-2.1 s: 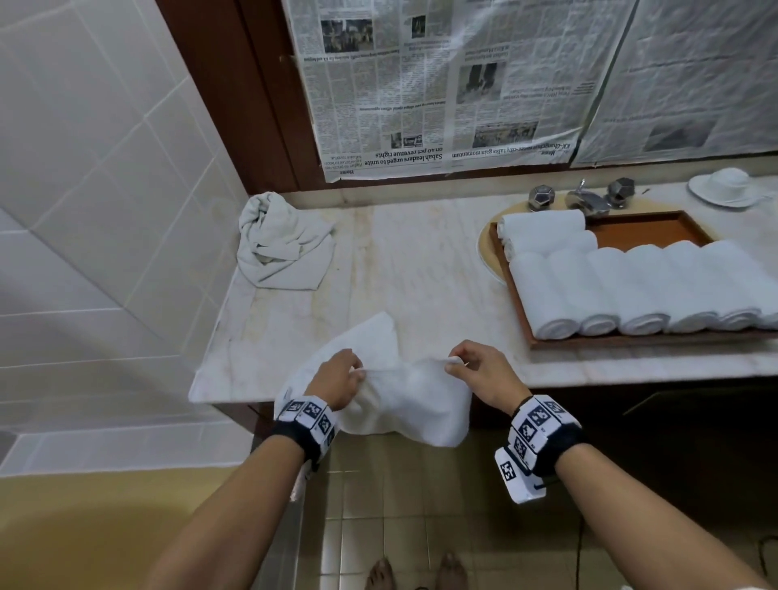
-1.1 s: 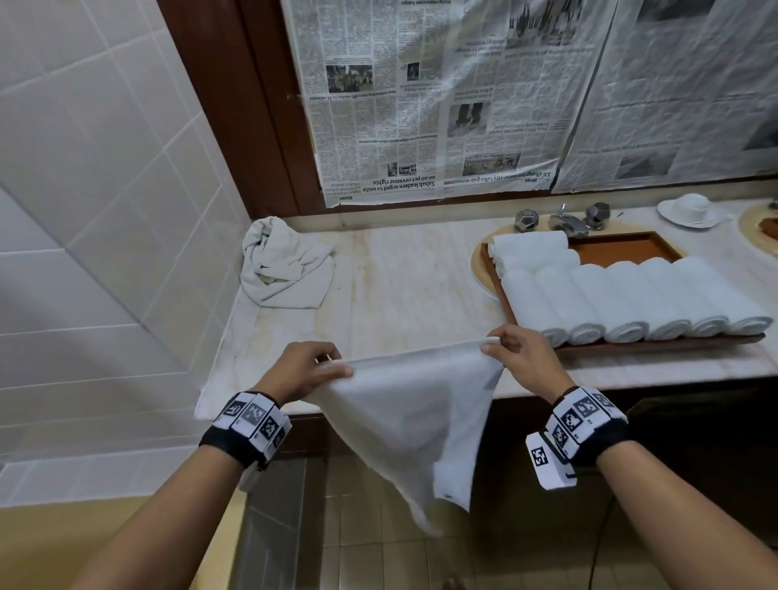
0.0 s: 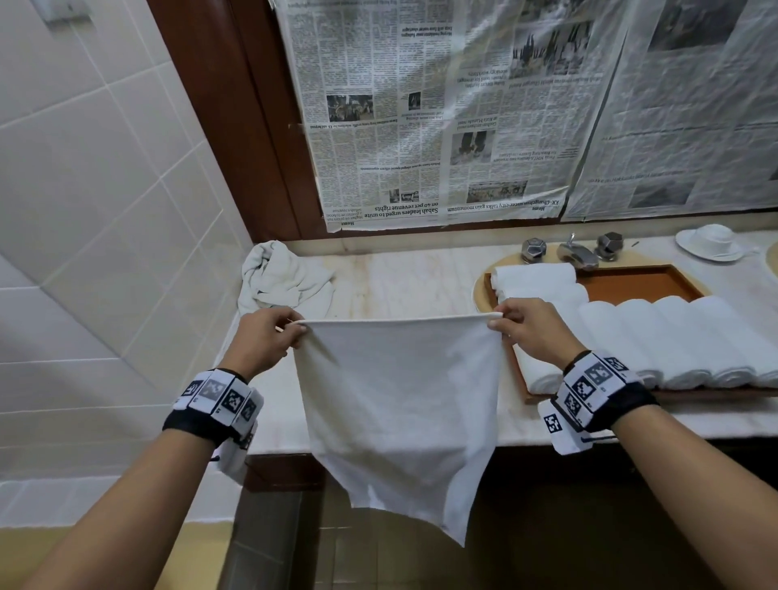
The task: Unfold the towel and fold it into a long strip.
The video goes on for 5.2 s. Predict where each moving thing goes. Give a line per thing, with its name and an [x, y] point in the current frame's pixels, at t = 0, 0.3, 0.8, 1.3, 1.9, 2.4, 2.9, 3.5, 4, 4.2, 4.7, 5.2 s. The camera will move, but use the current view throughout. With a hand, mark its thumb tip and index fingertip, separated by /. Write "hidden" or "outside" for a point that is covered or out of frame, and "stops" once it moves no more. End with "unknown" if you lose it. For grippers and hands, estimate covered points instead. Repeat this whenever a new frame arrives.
white hand towel: [401, 411] [390, 380] [387, 345] [395, 326] [393, 321] [393, 327] [393, 340] [404, 345] [409, 338] [407, 335] [392, 314] [368, 311]
left hand: [300, 327]/[303, 331] [303, 291]/[304, 295] [315, 255]/[315, 257] [335, 263]/[339, 262] [380, 281]/[380, 273] [366, 287]/[362, 279] [350, 310]/[346, 300] [443, 288]/[454, 283] [446, 287]/[452, 290] [449, 284]/[454, 287] [404, 264]/[409, 262] [354, 291]/[349, 291]
right hand: [491, 321]/[497, 323] [479, 285]/[483, 290] [456, 246]/[458, 247] [447, 255]/[449, 257] [393, 281]/[395, 275] [429, 289]/[437, 277] [439, 308]/[450, 301] [457, 320]/[462, 320] [456, 313]/[460, 313] [462, 312]/[464, 311] [418, 286]/[421, 284] [360, 311]/[359, 310]

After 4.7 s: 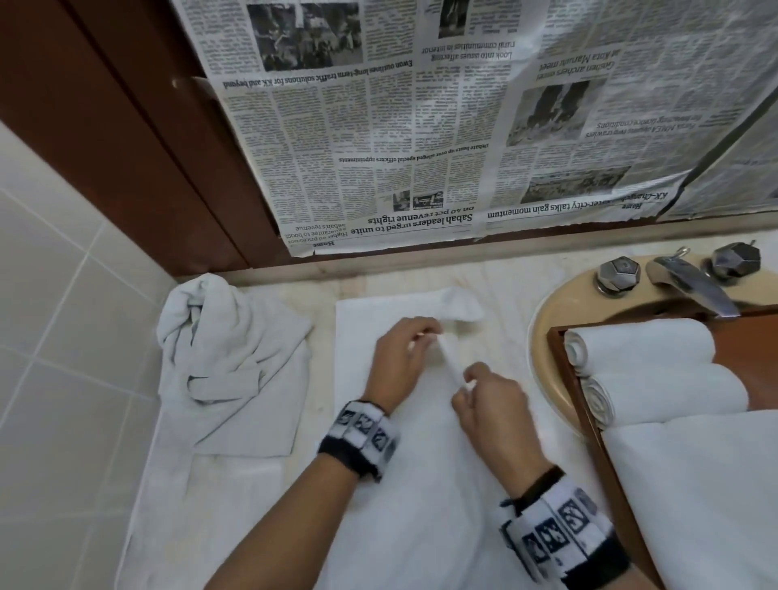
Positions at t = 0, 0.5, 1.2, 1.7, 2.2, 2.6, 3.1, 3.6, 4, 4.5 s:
white hand towel: [419, 444] [374, 413] [376, 405] [378, 428] [369, 430] [372, 425] [376, 428] [373, 441] [374, 450] [397, 442]
left hand: [430, 335]/[438, 332] [346, 369]/[338, 369] [330, 364]/[328, 370] [332, 349]/[330, 353] [320, 350]/[320, 350] [312, 345]/[313, 353] [359, 345]/[354, 318] [345, 378]/[337, 348] [349, 405]/[340, 372] [368, 370]/[361, 343]
right hand: [461, 391]/[464, 383] [361, 420]/[360, 421] [342, 438]/[344, 419] [389, 353]/[395, 339] [331, 411]/[339, 416] [329, 420]/[338, 419] [365, 349]/[366, 323] [383, 394]/[387, 362] [388, 421]/[392, 390] [426, 386]/[419, 352]

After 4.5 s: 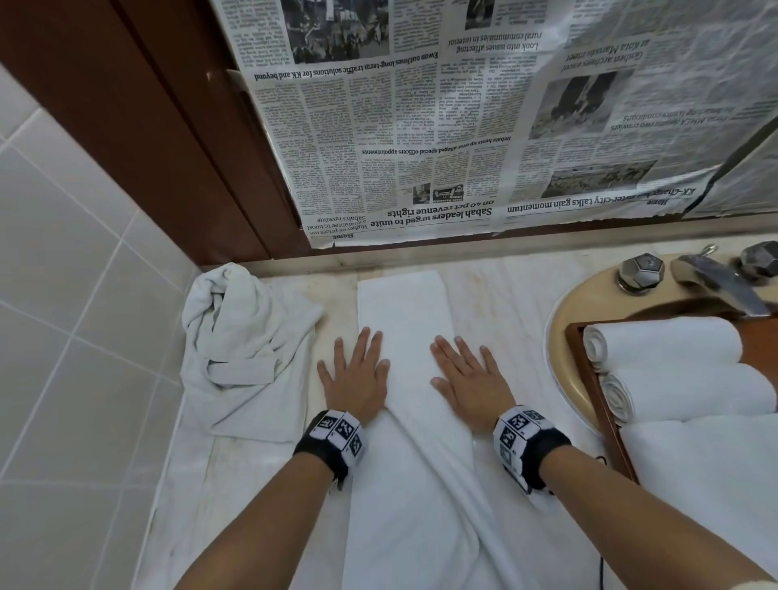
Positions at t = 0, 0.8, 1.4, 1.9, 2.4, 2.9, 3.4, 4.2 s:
white hand towel: [411, 432] [419, 474] [413, 491] [410, 493] [389, 507] [392, 488] [391, 475] [397, 475]
left hand: [384, 360]/[378, 334] [389, 440]/[375, 405] [394, 431]/[399, 419] [379, 439]/[388, 429] [366, 435]/[372, 429] [337, 447]/[351, 440] [372, 419]/[371, 387] [373, 438]/[368, 397]
right hand: [442, 377]/[435, 344] [462, 437]/[456, 409] [457, 482]/[466, 494] [428, 511]/[440, 492] [391, 499]/[405, 505] [342, 564]/[351, 535] [388, 434]/[397, 400] [407, 454]/[417, 414]

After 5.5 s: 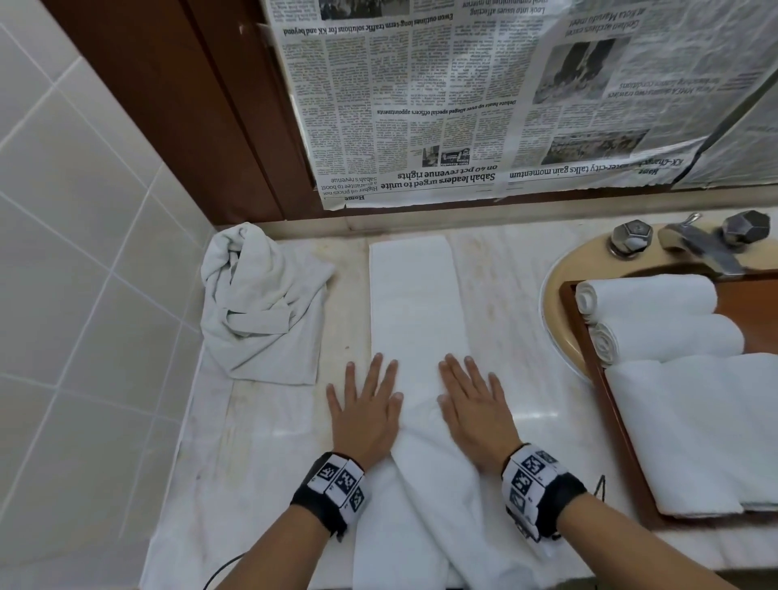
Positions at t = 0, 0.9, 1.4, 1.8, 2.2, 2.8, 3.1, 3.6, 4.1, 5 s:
white hand towel: [419, 414] [435, 407] [429, 404] [430, 399] [432, 398] [434, 423] [426, 426] [415, 429] [420, 422] [411, 414]
left hand: [396, 391]/[390, 358] [415, 372]/[403, 340] [406, 352]/[394, 323] [403, 334]/[396, 307] [400, 328]/[392, 302] [412, 399]/[417, 391] [399, 401]/[406, 400] [366, 413]/[379, 409] [370, 409]/[372, 411] [363, 410]/[367, 395]
right hand: [447, 396]/[445, 361] [456, 383]/[451, 348] [452, 371]/[450, 337] [443, 342]/[449, 310] [445, 331]/[451, 298] [448, 442]/[457, 426] [431, 441]/[439, 440] [366, 468]/[373, 465] [369, 504]/[370, 474] [428, 390]/[432, 360]

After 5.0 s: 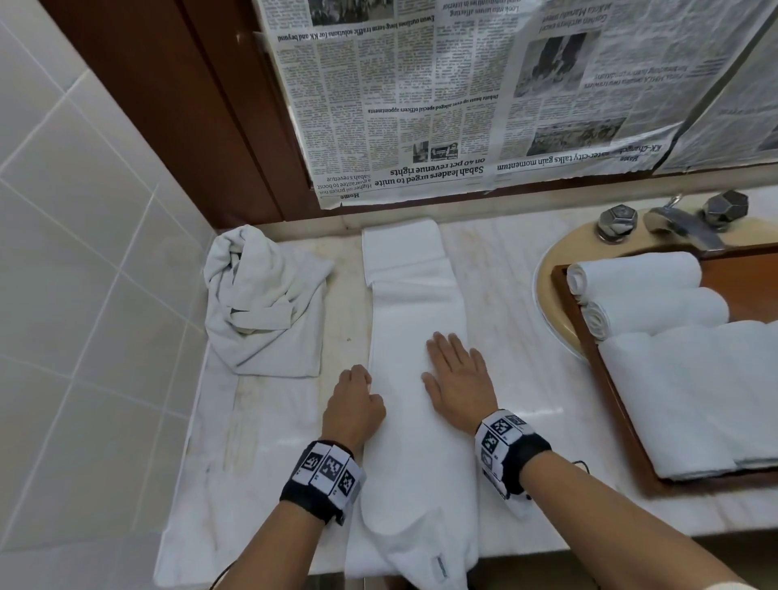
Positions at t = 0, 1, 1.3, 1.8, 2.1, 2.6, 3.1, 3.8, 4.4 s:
white hand towel: [413, 399] [421, 398] [426, 398] [439, 385] [434, 386] [440, 388] [440, 385] [432, 396] [438, 399]
left hand: [366, 397]/[370, 384] [388, 392]/[377, 360] [397, 375]/[383, 347] [405, 343]/[390, 319] [416, 389]/[404, 358] [411, 423]/[398, 387] [429, 467]/[426, 452] [407, 497]/[410, 488] [392, 544]/[416, 521]
right hand: [428, 374]/[431, 348] [452, 381]/[453, 347] [452, 385]/[450, 352] [454, 329]/[451, 306] [448, 391]/[444, 365] [473, 412]/[461, 377] [482, 478]/[488, 466] [492, 551]/[488, 531] [508, 558]/[500, 545]

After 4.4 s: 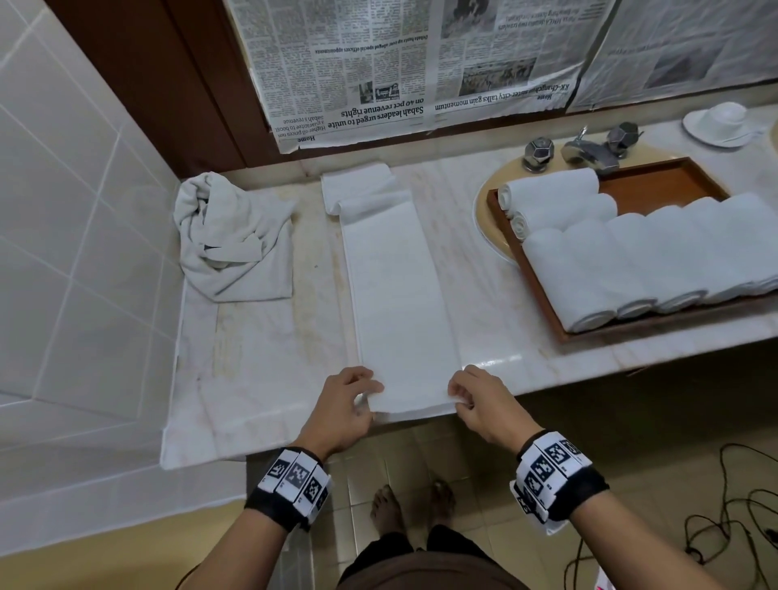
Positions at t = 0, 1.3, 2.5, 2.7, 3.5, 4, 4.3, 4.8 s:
white hand towel: [394, 292] [395, 287] [395, 277] [395, 273] stops
left hand: [365, 408]/[383, 389] [404, 415]/[399, 386] [398, 388]/[400, 373] [386, 368]/[390, 357] [408, 381]/[397, 367] [387, 348]/[377, 349] [385, 353]/[385, 346] [398, 351]/[386, 342]
right hand: [455, 403]/[449, 394] [463, 423]/[451, 403] [447, 374]/[445, 367] [445, 356]/[446, 356] [459, 377]/[454, 363] [456, 337]/[446, 330] [452, 371]/[450, 354] [445, 344]/[439, 336]

